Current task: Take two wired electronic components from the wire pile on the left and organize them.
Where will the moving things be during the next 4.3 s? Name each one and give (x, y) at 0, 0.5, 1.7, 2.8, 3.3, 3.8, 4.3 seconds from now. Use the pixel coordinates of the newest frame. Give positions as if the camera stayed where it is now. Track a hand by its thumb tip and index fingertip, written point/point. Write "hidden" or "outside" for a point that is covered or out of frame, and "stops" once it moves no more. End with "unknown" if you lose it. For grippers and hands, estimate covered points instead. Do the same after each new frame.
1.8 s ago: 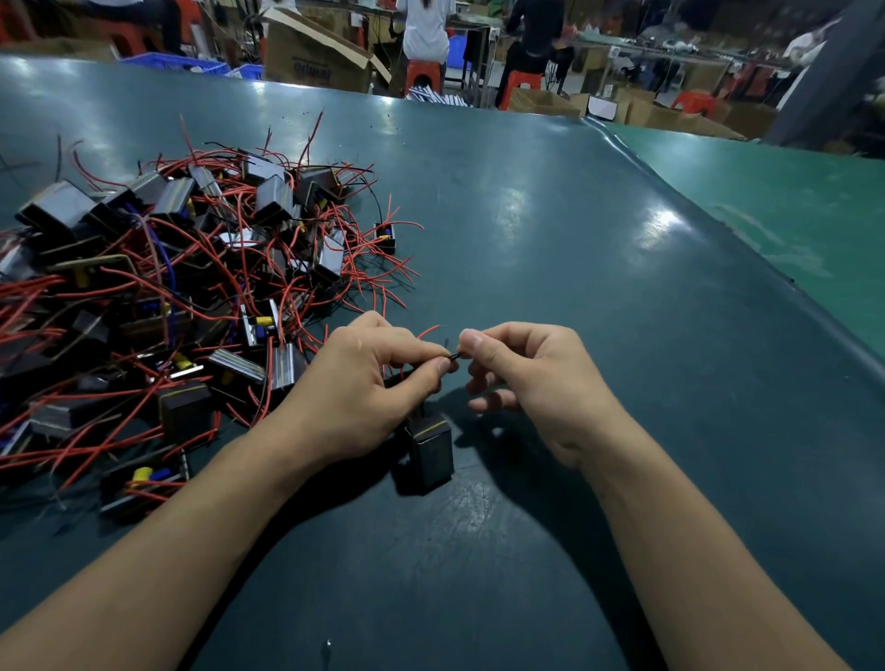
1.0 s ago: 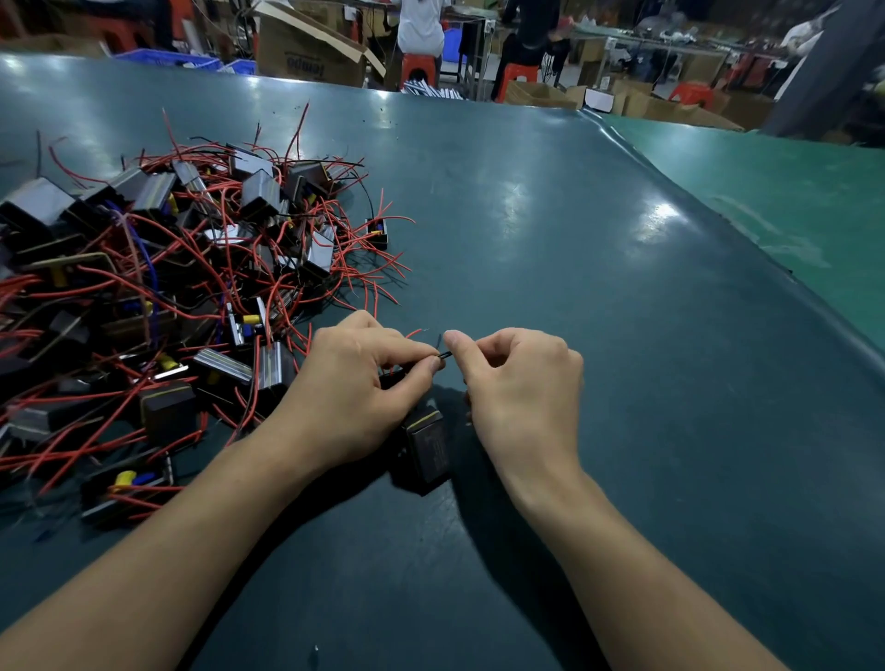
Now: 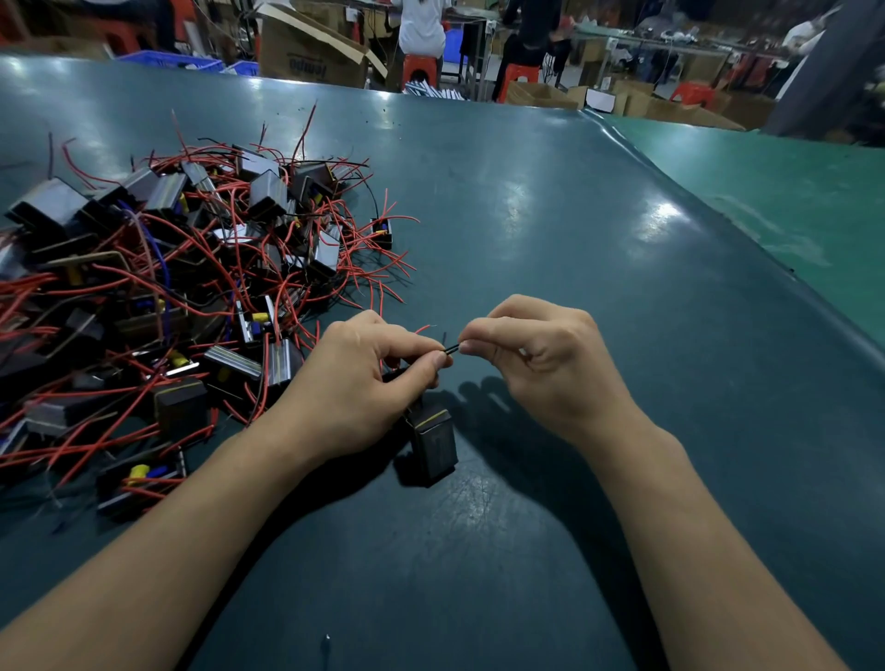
black electronic module with red and black wires: (433, 444) (431, 449) (561, 383) (477, 432) (495, 462) (496, 445) (461, 437)
black electronic module with red and black wires: (394, 372) (396, 372) (416, 372) (436, 360) (435, 372) (422, 369) (431, 402)
left hand: (441, 358)/(455, 363) (446, 351)/(460, 357) (404, 301)/(411, 290) (436, 307)/(449, 321) (437, 322)/(436, 328) (425, 322)/(434, 305) (478, 341)/(470, 339)
right hand: (466, 334)/(464, 337) (458, 319)/(459, 353) (547, 336)/(546, 330) (486, 350)/(480, 348) (513, 391)/(489, 393) (497, 341)/(481, 324) (466, 318)/(474, 322)

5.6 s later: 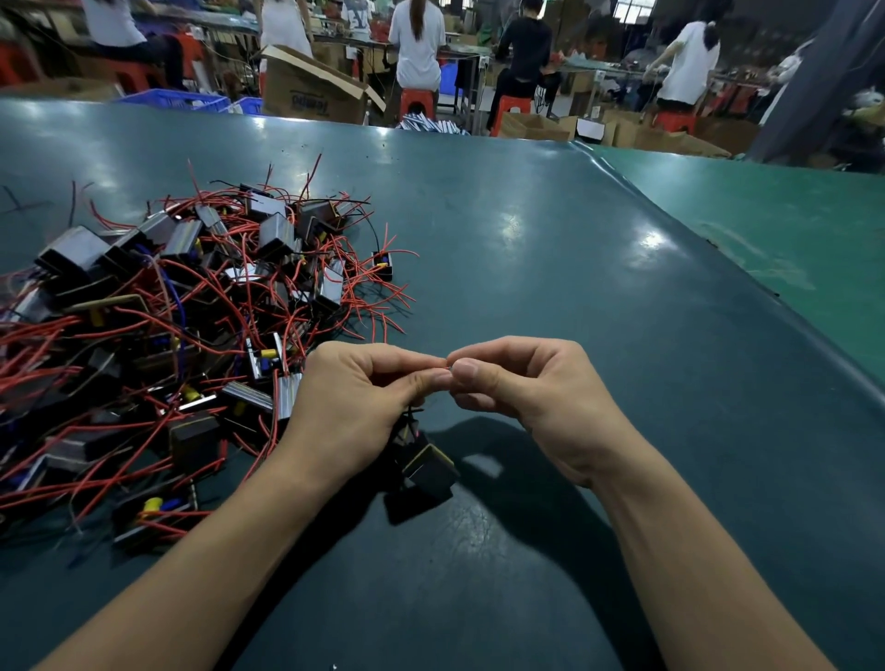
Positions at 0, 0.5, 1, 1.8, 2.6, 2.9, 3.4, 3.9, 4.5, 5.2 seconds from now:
black electronic module with red and black wires: (430, 470) (430, 480) (424, 465) (425, 460) (423, 459) (422, 451) (422, 451) (422, 451) (426, 441) (474, 424)
black electronic module with red and black wires: (402, 437) (411, 445) (408, 435) (407, 426) (406, 430) (405, 421) (404, 422) (400, 433) (396, 408) (409, 405)
left hand: (452, 374)/(452, 362) (467, 385)/(463, 377) (464, 381)/(469, 388) (453, 369)/(462, 373) (456, 373)/(459, 382) (449, 366)/(453, 366) (447, 361)/(454, 365) (449, 373)/(461, 368) (414, 338)/(432, 336) (410, 334)/(420, 331)
right hand: (459, 370)/(451, 365) (463, 373)/(463, 387) (471, 372)/(472, 390) (467, 370)/(457, 370) (476, 352)/(473, 365) (470, 354)/(466, 362) (464, 361)/(462, 365) (464, 358)/(467, 370) (476, 354)/(480, 362) (521, 329)/(524, 331)

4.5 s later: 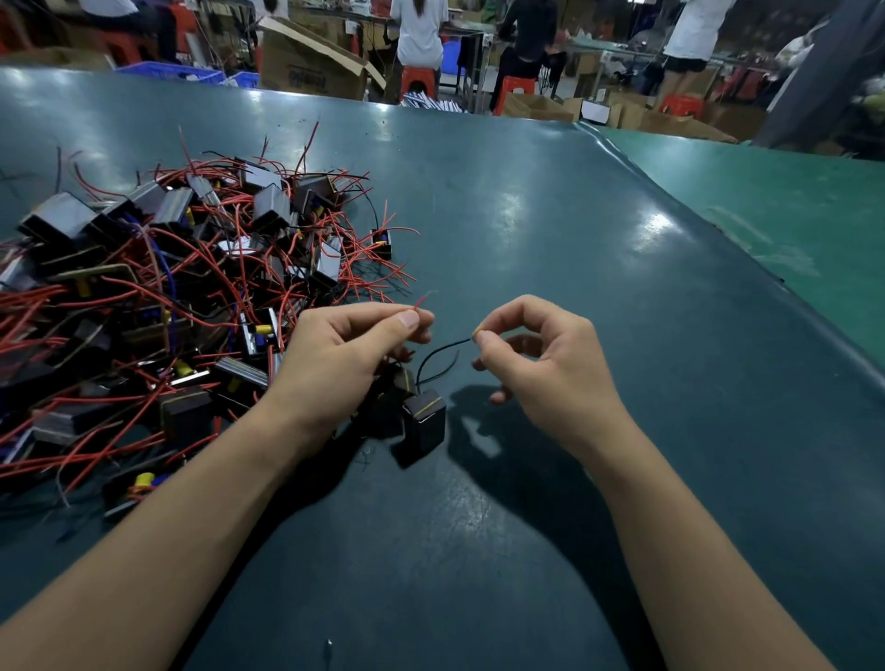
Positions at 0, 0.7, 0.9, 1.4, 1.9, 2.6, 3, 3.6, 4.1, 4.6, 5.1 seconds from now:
black electronic module with red and black wires: (423, 421) (472, 404) (478, 410) (469, 392) (465, 406) (477, 425) (470, 420) stops
black electronic module with red and black wires: (393, 386) (407, 384) (411, 383) (421, 396) (415, 403) (435, 430) (419, 409) (425, 417) (425, 418) (427, 421) (421, 416)
left hand: (411, 316)/(430, 314) (408, 311)/(419, 309) (410, 315)/(418, 312) (421, 328)/(423, 322) (428, 325)/(430, 328) (447, 340)/(441, 342) (439, 326)/(432, 330) (460, 341)/(459, 330) (449, 333)/(453, 330) (450, 341)/(456, 334) (448, 335)/(450, 334)
right hand: (476, 333)/(479, 341) (522, 308)/(525, 310) (525, 308)/(525, 310) (530, 308)/(533, 311) (513, 308)/(514, 312) (469, 354)/(465, 340) (463, 342)/(478, 337) (448, 343)/(462, 335) (447, 342)/(458, 336) (451, 345)/(463, 335) (456, 340)/(453, 317)

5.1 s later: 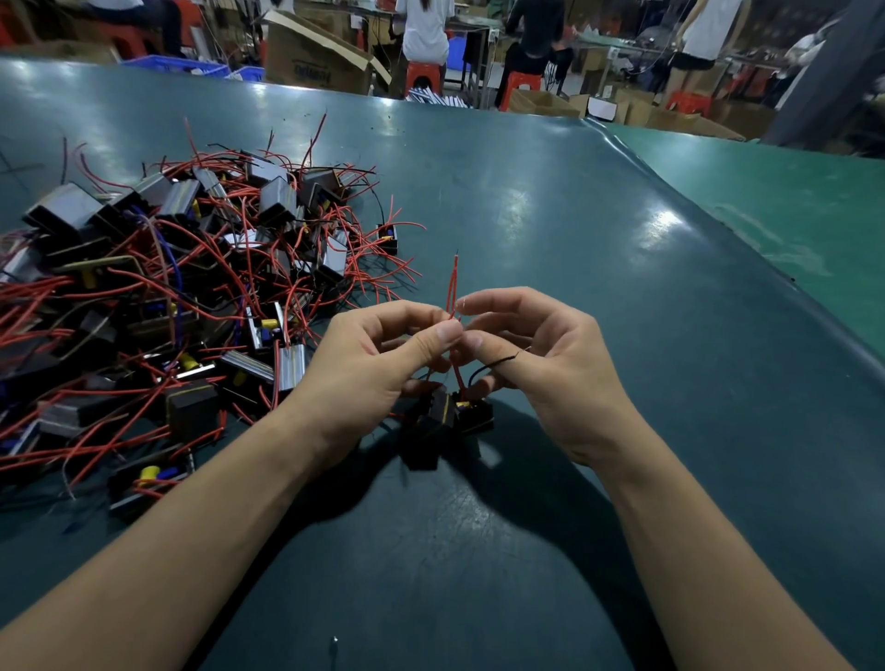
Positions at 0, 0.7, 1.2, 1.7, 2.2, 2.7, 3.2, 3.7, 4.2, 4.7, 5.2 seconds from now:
black electronic module with red and black wires: (474, 415) (468, 422) (460, 421) (454, 425) (449, 441) (453, 446) (445, 441) (446, 444) (442, 434) (445, 430) (444, 440)
black electronic module with red and black wires: (430, 414) (430, 420) (419, 424) (414, 429) (408, 437) (415, 447) (406, 437) (405, 441) (403, 431) stops
left hand: (458, 331)/(460, 330) (462, 348)/(460, 352) (449, 351)/(452, 359) (454, 358)/(454, 369) (461, 369)/(467, 374) (462, 379)/(472, 392) (456, 375)/(459, 385) (459, 373)/(468, 380) (455, 360)/(464, 367) (454, 362)/(459, 368) (464, 367)/(470, 371)
right hand: (465, 337)/(462, 313) (470, 330)/(472, 330) (472, 323)/(473, 334) (473, 339)/(477, 345) (466, 348)/(463, 348) (467, 350)/(495, 388) (471, 358)/(452, 336) (466, 356)/(478, 395) (462, 344)/(471, 393) (482, 352)/(463, 321) (470, 348)/(477, 380)

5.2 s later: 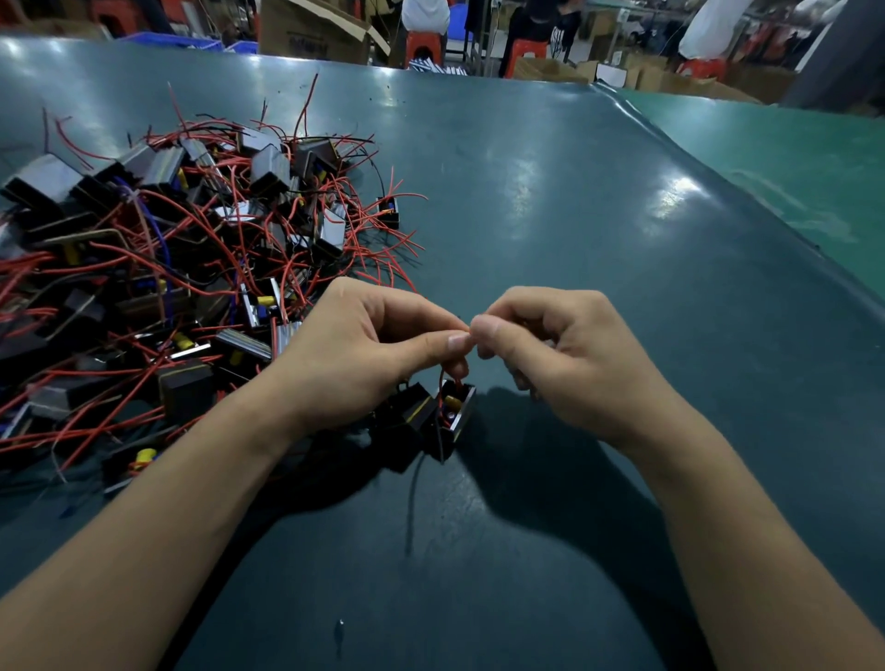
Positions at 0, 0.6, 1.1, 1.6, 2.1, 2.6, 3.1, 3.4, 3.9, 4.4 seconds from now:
black electronic module with red and black wires: (449, 419) (450, 377) (473, 376) (468, 371) (462, 366) (461, 365) stops
black electronic module with red and black wires: (407, 414) (416, 375) (430, 393) (430, 373) (435, 369) (433, 373) (431, 375) (428, 379) (427, 373) (425, 371)
left hand: (470, 343)/(476, 347) (439, 307)/(442, 306) (467, 336)/(466, 327) (464, 306)/(455, 311) (460, 311)/(457, 317) (463, 312)/(459, 316) (459, 319)/(463, 330) (462, 330)/(466, 333) (457, 322)/(460, 325) (451, 297)/(447, 313)
right hand: (476, 322)/(483, 356) (478, 418)/(439, 342) (475, 307)/(471, 297) (476, 295)/(497, 280) (477, 307)/(482, 297) (484, 294)/(483, 298) (478, 305)/(478, 309) (470, 309)/(471, 318) (470, 309)/(474, 333) (462, 307)/(467, 311)

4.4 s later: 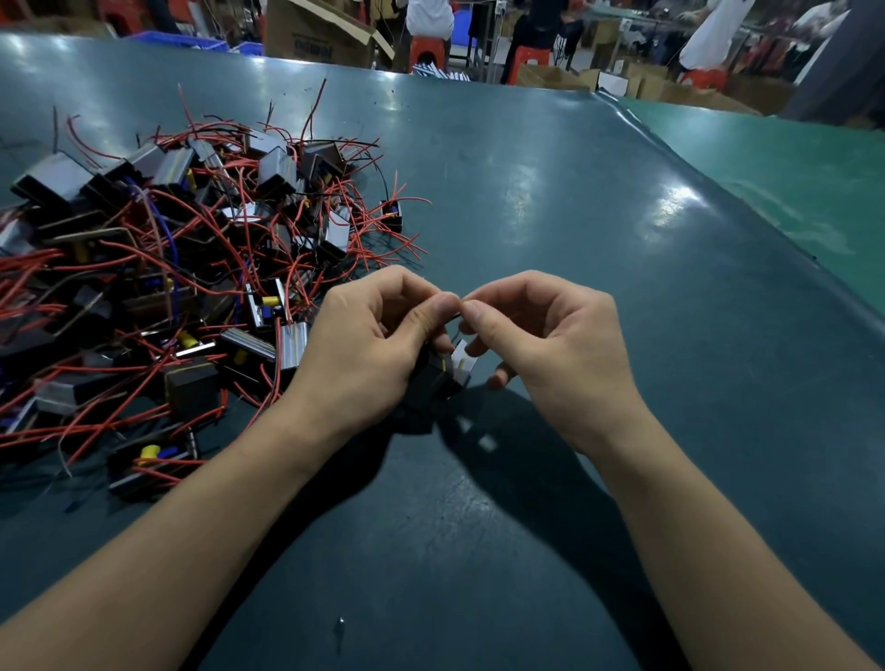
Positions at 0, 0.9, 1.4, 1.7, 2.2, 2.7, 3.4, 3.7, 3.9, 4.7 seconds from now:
black electronic module with red and black wires: (462, 362) (453, 370) (446, 379) (451, 382) (453, 377) (451, 381) (443, 376) (448, 377) (444, 373) (439, 373)
black electronic module with red and black wires: (429, 374) (422, 372) (420, 377) (426, 390) (427, 395) (428, 399) (418, 391) (423, 390) (419, 396) (415, 387)
left hand: (456, 300)/(452, 317) (449, 304)/(455, 313) (453, 303)/(455, 312) (462, 321)/(464, 325) (466, 333)/(470, 332) (459, 328)/(465, 326) (456, 320)/(461, 323) (462, 318)/(468, 323) (456, 318)/(461, 319) (444, 309)/(449, 316)
right hand: (466, 310)/(471, 314) (478, 308)/(479, 303) (484, 306)/(475, 304) (476, 307)/(468, 296) (473, 326)/(485, 367) (470, 312)/(483, 359) (477, 329)/(474, 335) (478, 319)/(501, 346) (472, 310)/(476, 345) (479, 336)/(484, 337)

